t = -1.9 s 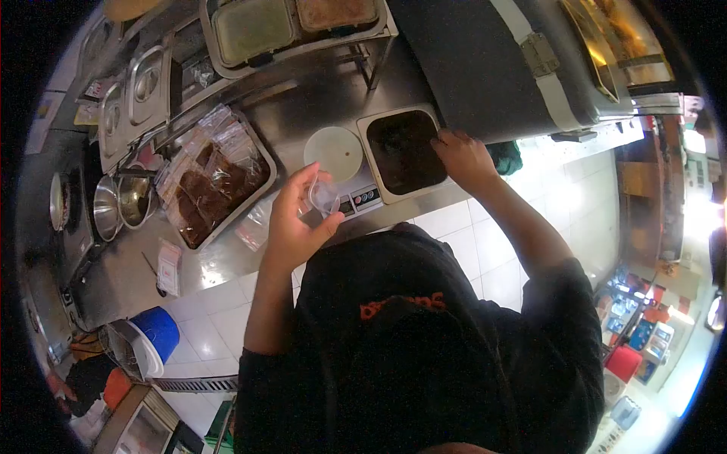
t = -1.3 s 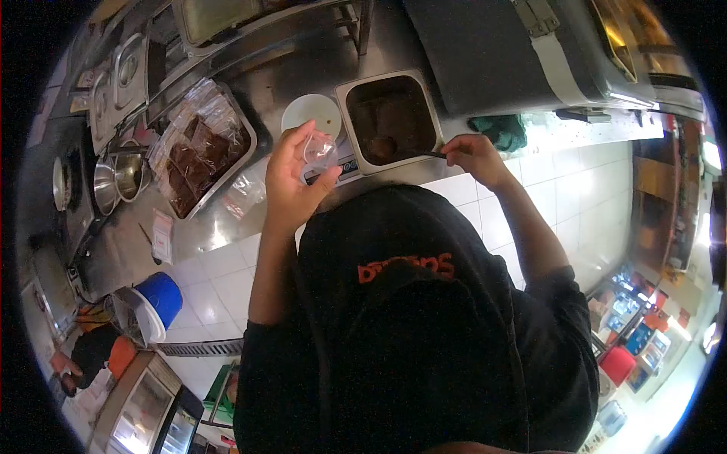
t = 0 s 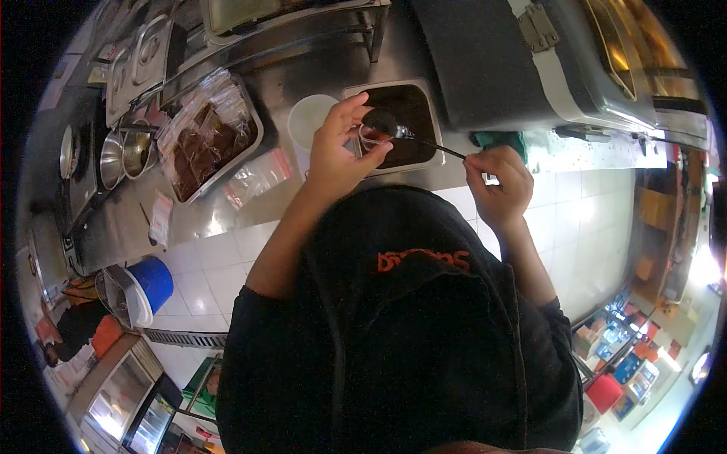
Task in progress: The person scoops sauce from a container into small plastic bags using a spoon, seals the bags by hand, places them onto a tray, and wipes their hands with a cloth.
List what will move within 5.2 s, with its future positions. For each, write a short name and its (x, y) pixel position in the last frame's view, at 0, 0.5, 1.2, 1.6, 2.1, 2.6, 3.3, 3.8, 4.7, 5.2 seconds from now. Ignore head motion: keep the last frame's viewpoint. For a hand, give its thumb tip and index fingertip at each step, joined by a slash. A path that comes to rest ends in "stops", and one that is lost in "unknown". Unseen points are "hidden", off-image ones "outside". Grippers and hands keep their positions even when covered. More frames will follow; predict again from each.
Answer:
black long-handled ladle: (432, 144) (434, 145) (388, 123) (363, 112) stops
small clear zip bag: (374, 136) (377, 133) (377, 163) (367, 170) (330, 181) (188, 160) stops
small clear zip bag: hidden hidden hidden hidden hidden hidden (260, 173) (251, 173) (295, 174) (359, 146)
left hand: (388, 147)/(366, 96) (389, 146)/(368, 99) (359, 151)/(339, 85) (344, 167)/(346, 168) (286, 198)/(283, 199) (161, 175)/(155, 171) (288, 190)/(271, 168) (271, 185)/(250, 166) (293, 187)/(287, 178) (267, 175)/(258, 174)
right hand: (472, 162)/(474, 161) (467, 165)/(471, 161) (413, 162)/(413, 144) (391, 163)/(397, 158) (326, 180)/(327, 174) (397, 130)/(397, 130) (420, 148)/(418, 135) (429, 147)/(430, 140) (311, 184)/(318, 183) (358, 162)/(359, 152)

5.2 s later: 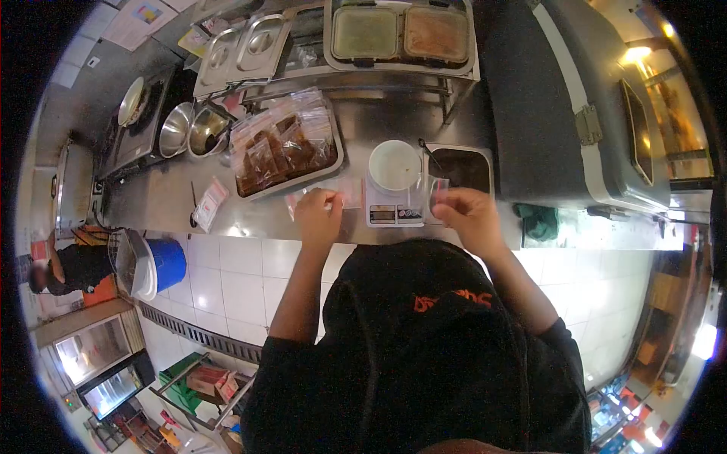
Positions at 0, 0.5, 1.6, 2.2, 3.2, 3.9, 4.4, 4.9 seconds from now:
black long-handled ladle: (436, 162) (436, 162) (436, 162) (436, 162) (436, 162) (436, 162) (448, 175) (476, 190)
small clear zip bag: (438, 195) (437, 210) (437, 197) (424, 216) (459, 227) (417, 228) (380, 233) (381, 229)
left hand: (342, 198)/(334, 195) (432, 226)/(427, 219) (431, 204)/(419, 209) (416, 204)/(412, 216) (466, 238)/(453, 186) (418, 241)/(406, 229) (395, 249)/(367, 232) (399, 245)/(381, 205)
right hand: (436, 208)/(437, 201) (434, 232)/(444, 230) (457, 220)/(467, 213) (467, 238)/(464, 239) (484, 252)/(483, 238) (469, 187)/(469, 163) (449, 174)/(448, 158) (488, 195)/(491, 189)

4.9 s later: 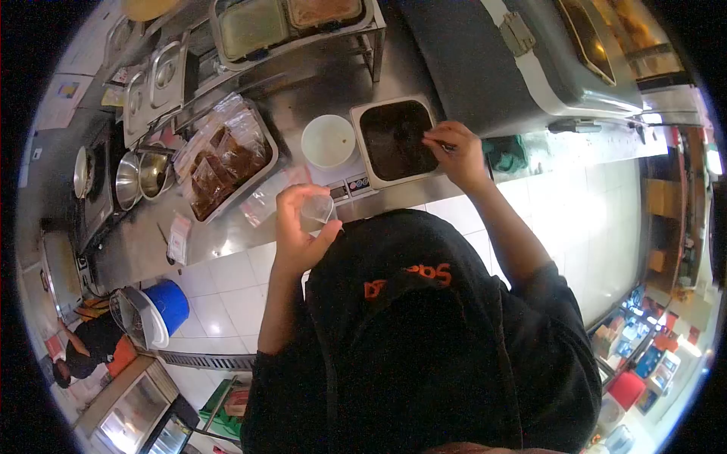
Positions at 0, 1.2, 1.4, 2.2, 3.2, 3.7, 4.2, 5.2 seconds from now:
black long-handled ladle: (418, 138) (418, 171) (439, 162) (450, 162) (453, 165) (444, 172) (438, 162) (427, 149)
small clear zip bag: (318, 211) (342, 203) (342, 196) (359, 170) (381, 150) (380, 151) (375, 147) (325, 166)
left hand: (340, 222)/(309, 188) (358, 209)/(336, 182) (360, 202)/(337, 176) (374, 177)/(358, 141) (396, 157)/(371, 110) (396, 155)/(368, 110) (387, 153)/(359, 109) (341, 172)/(305, 142)
right hand: (429, 140)/(430, 133) (424, 169)/(426, 169) (447, 155)/(445, 156) (470, 167)/(470, 166) (483, 187)/(494, 187) (477, 195)/(489, 198) (471, 182)/(483, 184) (449, 144)/(448, 141)

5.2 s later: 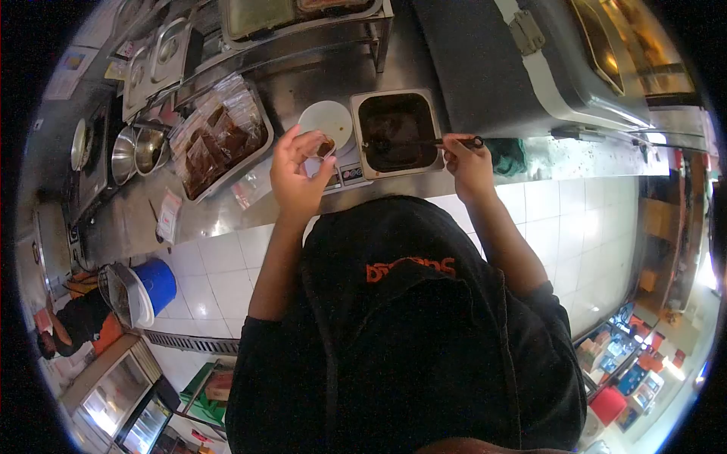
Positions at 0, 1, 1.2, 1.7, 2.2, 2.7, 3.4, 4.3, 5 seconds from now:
black long-handled ladle: (425, 143) (410, 164) (425, 160) (451, 151) (450, 145) (453, 142) (442, 159) (433, 131) (433, 131)
small clear zip bag: (318, 151) (317, 149) (312, 152) (312, 150) (316, 153) (324, 155) (346, 145) (360, 153) (407, 172)
left hand: (334, 158)/(300, 125) (333, 158)/(298, 124) (328, 160)/(293, 125) (330, 161)/(297, 124) (333, 164)/(301, 127) (337, 166)/(310, 129) (365, 161)/(325, 101) (343, 154)/(323, 92) (401, 172)/(404, 170)
right hand: (448, 140)/(447, 137) (420, 162)/(421, 162) (445, 159)/(444, 159) (474, 162)/(474, 162) (484, 160)/(482, 159) (487, 160)/(486, 160) (466, 212)/(482, 220) (470, 138)/(490, 120) (440, 168)/(441, 165)

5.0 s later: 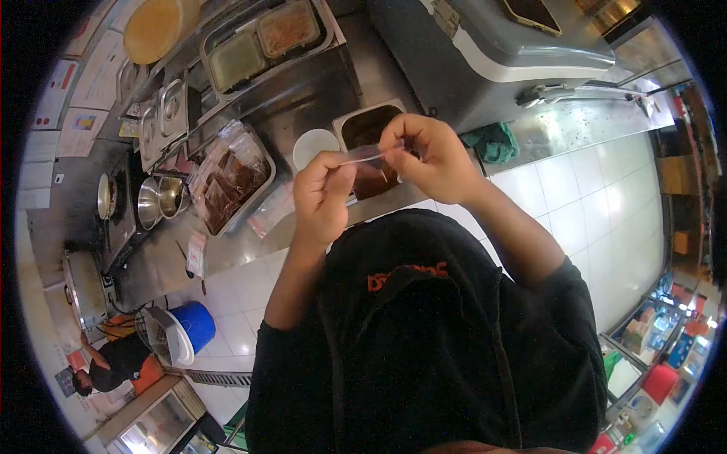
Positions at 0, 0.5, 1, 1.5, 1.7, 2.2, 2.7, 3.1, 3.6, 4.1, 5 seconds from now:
small clear zip bag: (370, 170) (386, 177) (233, 204) (217, 193) stops
small clear zip bag: hidden hidden hidden hidden (278, 199) (263, 196) (324, 141) (333, 185) (329, 173) (328, 191) (335, 196)
left hand: (351, 168)/(358, 166) (363, 183)/(357, 185) (197, 201)/(204, 200) (239, 212)/(232, 208) (296, 212)/(284, 197) (286, 218)/(271, 193) (315, 219)/(311, 176) (333, 203)/(330, 200) (319, 202)/(309, 202) (304, 193)/(316, 181) (336, 196)/(316, 163)
right hand: (385, 156)/(388, 154) (377, 178)/(378, 174) (435, 159)/(435, 160) (426, 221)/(423, 207) (440, 243)/(440, 244) (456, 223)/(453, 213) (332, 179)/(335, 173) (333, 206)/(343, 201) (350, 197)/(351, 173) (344, 186)/(359, 197) (420, 148)/(419, 149)

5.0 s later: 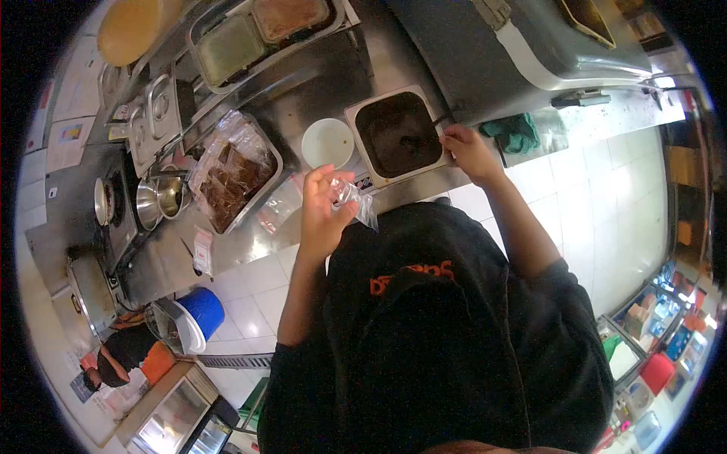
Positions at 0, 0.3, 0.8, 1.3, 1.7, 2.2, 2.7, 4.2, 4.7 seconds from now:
black long-handled ladle: (434, 124) (449, 143) (469, 172) (472, 175) (473, 181) (457, 185) (467, 183) (501, 201) (492, 200)
square steel sauce container: (399, 135) (414, 146) (438, 153) (440, 153) (442, 162) stops
small clear zip bag: (356, 202) (362, 198) (395, 180) (400, 178) (397, 175) (382, 177) (377, 176) (427, 164) (424, 169)
left hand: (359, 203)/(332, 164) (368, 204)/(344, 162) (408, 191)/(388, 145) (411, 187)/(392, 144) (403, 179)/(385, 142) (393, 185)/(367, 141) (393, 191)/(363, 144) (445, 177)/(419, 124) (443, 180)/(415, 130)
right hand: (442, 140)/(440, 141) (455, 159)/(455, 163) (473, 176)/(473, 173) (477, 180)/(483, 161) (484, 188)/(483, 177) (467, 194)/(463, 185) (478, 180)/(472, 178) (534, 230)/(536, 232) (526, 222)/(527, 224)

